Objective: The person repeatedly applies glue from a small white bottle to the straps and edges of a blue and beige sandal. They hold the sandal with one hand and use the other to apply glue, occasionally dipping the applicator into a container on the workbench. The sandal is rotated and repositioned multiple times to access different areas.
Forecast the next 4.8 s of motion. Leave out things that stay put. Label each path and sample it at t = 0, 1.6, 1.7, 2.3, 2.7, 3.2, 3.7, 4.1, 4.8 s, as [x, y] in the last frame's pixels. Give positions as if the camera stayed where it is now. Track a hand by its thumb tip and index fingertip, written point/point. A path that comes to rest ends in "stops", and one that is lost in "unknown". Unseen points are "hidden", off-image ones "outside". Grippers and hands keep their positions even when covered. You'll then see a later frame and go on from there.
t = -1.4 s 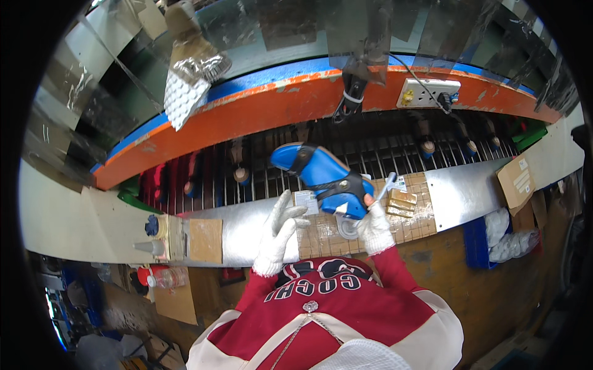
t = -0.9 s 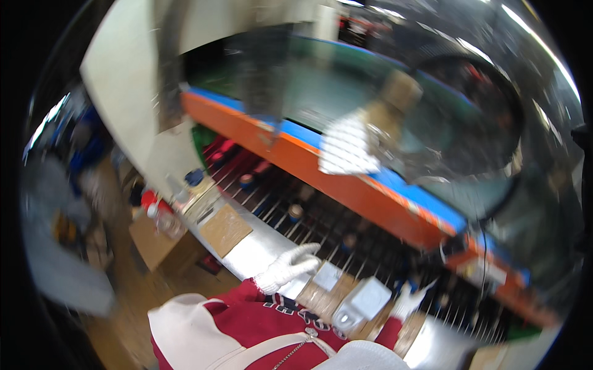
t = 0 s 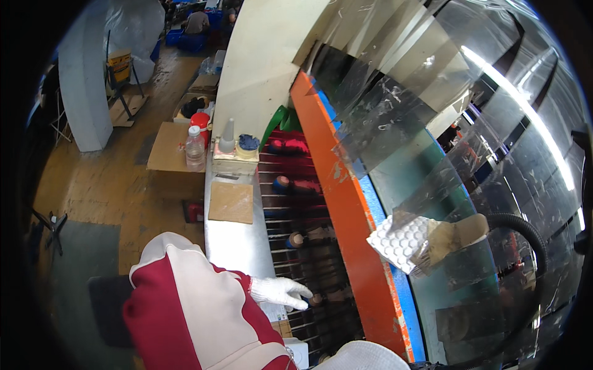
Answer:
blue and beige sandal with black straps: hidden [263, 219] [263, 214] [253, 242] [268, 323] [268, 349] [268, 351] [269, 348] [278, 355]
pale blue glue brush: hidden [255, 358] [254, 358] [251, 360] outside [275, 364] [313, 364] [307, 365] outside
left hand: [306, 307]/[308, 295] [256, 248]/[254, 220] [256, 243]/[252, 220] [260, 268]/[273, 252] [285, 301]/[302, 289] [271, 350]/[274, 339] [268, 348]/[269, 350] [268, 346]/[271, 347] [279, 355]/[290, 351]
right hand: [334, 367]/outside [246, 368]/outside [247, 367]/outside [250, 369]/outside outside outside outside outside outside

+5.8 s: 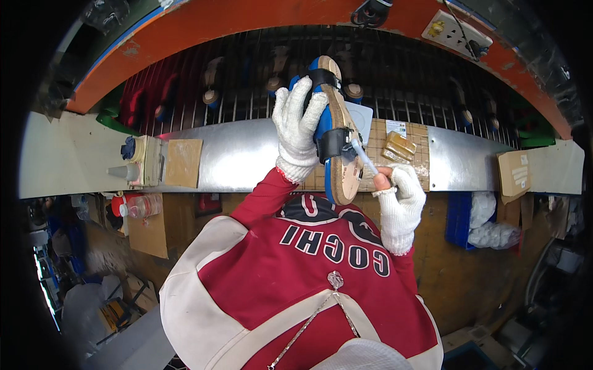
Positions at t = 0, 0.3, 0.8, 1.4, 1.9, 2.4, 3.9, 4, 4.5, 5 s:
blue and beige sandal with black straps: [334, 129] [325, 131] [313, 136] [301, 134] [311, 130] [319, 122] [257, 154] [245, 156] [253, 160] [319, 147]
pale blue glue brush: [364, 158] [363, 139] [351, 142] [334, 140] [345, 143] [348, 127] [360, 169] [358, 165] [359, 167] [363, 132]
left hand: [330, 117]/[326, 95] [318, 121]/[317, 101] [306, 122]/[293, 97] [296, 122]/[278, 95] [301, 119]/[285, 85] [331, 156]/[317, 112] [229, 156]/[267, 119] [222, 151]/[259, 116] [238, 151]/[263, 136] [306, 136]/[307, 116]
right hand: [374, 177]/[378, 171] [376, 160]/[384, 152] [364, 159]/[367, 154] [350, 160]/[355, 153] [359, 157]/[363, 146] [360, 138]/[364, 125] [371, 181]/[374, 179] [368, 178]/[370, 175] [371, 173]/[372, 177] [381, 154]/[389, 142]

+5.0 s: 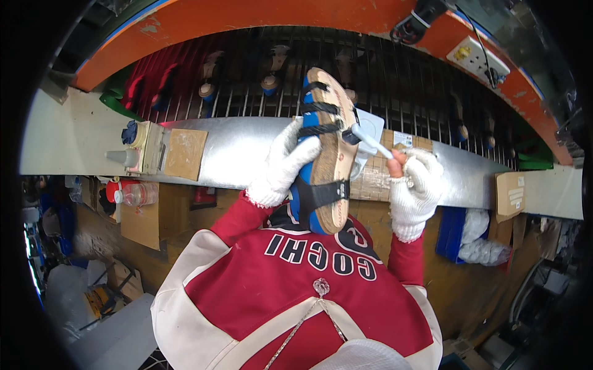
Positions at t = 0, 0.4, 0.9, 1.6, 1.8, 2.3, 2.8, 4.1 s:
blue and beige sandal with black straps: [326, 153] [328, 155] [330, 152] [336, 158] [335, 160] [325, 155] [313, 155] [314, 153]
pale blue glue brush: [371, 142] [365, 119] [370, 113] [378, 138] [375, 148] [362, 151] [352, 149] [359, 146]
left hand: [315, 141]/[316, 120] [332, 158]/[322, 128] [331, 154]/[318, 124] [331, 137]/[333, 121] [328, 134]/[335, 121] [318, 132]/[322, 122] [309, 131]/[310, 123] [309, 125]/[304, 118]
right hand: [386, 165]/[395, 154] [379, 142]/[387, 132] [386, 131]/[393, 121] [392, 150]/[399, 141] [394, 154]/[402, 147] [375, 169]/[379, 163] [368, 165]/[377, 156] [372, 161]/[375, 154]

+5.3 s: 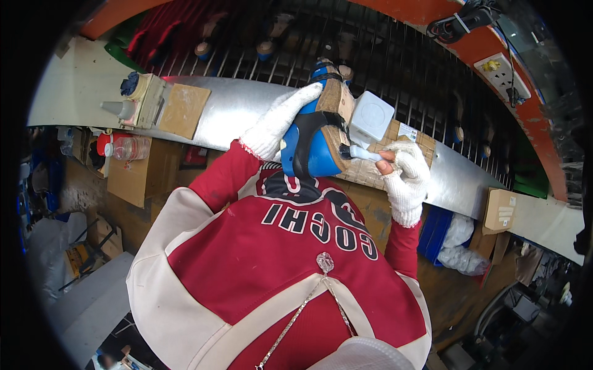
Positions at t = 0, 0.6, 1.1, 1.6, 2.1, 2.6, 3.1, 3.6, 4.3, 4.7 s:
blue and beige sandal with black straps: [319, 125] [306, 140] [303, 109] [308, 116] [313, 81] [402, 92] hidden hidden hidden hidden
blue and beige sandal with braided straps: hidden hidden hidden hidden hidden hidden hidden hidden [389, 132] [305, 136]
pale blue glue brush: [364, 154] [343, 135] [317, 152] [368, 86] [397, 113] [436, 120] hidden hidden [431, 140] [390, 159]
left hand: [317, 86]/[329, 95] [322, 137]/[337, 134] [285, 78]/[319, 85] [281, 90]/[317, 94] [280, 63]/[298, 60] [291, 67]/[291, 56] [306, 60]/[300, 55] [300, 62]/[297, 57] [358, 135]/[357, 121] [302, 157]/[318, 141]
right hand: [374, 165]/[379, 154] [358, 144]/[362, 132] [345, 166]/[353, 163] [386, 111]/[394, 109] [351, 130]/[363, 121] [413, 106]/[421, 113] [398, 109]/[411, 107] [436, 119]/[443, 123] [395, 169]/[415, 140] [385, 170]/[386, 171]

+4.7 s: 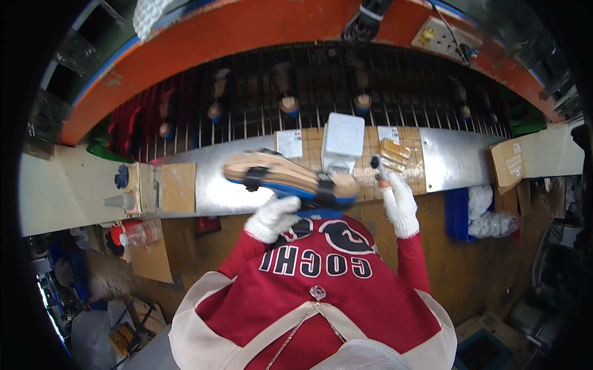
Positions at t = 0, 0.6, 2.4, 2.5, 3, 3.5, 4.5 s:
blue and beige sandal with braided straps: [292, 183] [165, 177] [335, 189] [335, 190] [324, 184] [316, 185] [318, 182]
pale blue glue brush: [381, 170] [348, 172] [383, 130] [381, 138] [367, 155] [364, 151] [369, 147]
left hand: [296, 203]/[306, 182] [169, 210]/[156, 163] [330, 186]/[326, 176] [330, 187]/[327, 176] [317, 172]/[321, 165] [305, 178]/[308, 168] [309, 176]/[311, 168]
right hand: [380, 183]/[381, 182] [359, 184]/[364, 180] [396, 154]/[405, 150] [399, 155]/[407, 149] [388, 168]/[397, 162] [389, 165]/[400, 157] [393, 161]/[402, 152]

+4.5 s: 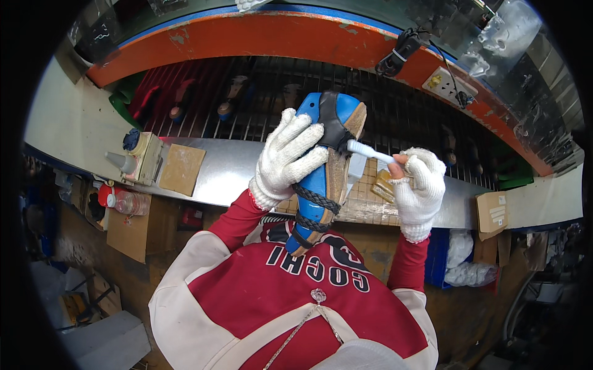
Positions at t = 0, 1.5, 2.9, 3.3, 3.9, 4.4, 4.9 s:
blue and beige sandal with braided straps: [325, 171] [314, 156] [303, 131] [289, 134] [281, 145] stops
pale blue glue brush: [371, 153] [350, 174] [345, 152] [335, 170] [326, 167] [321, 161] [321, 168]
left hand: [316, 169]/[325, 153] [309, 149]/[313, 134] [304, 130]/[294, 114] [291, 131]/[277, 113] [277, 135]/[270, 119] stops
right hand: [387, 167]/[396, 160] [366, 185]/[374, 177] [361, 169]/[367, 167] [346, 184]/[351, 179] [338, 181]/[344, 178] [333, 177]/[336, 177] [331, 187]/[334, 187]

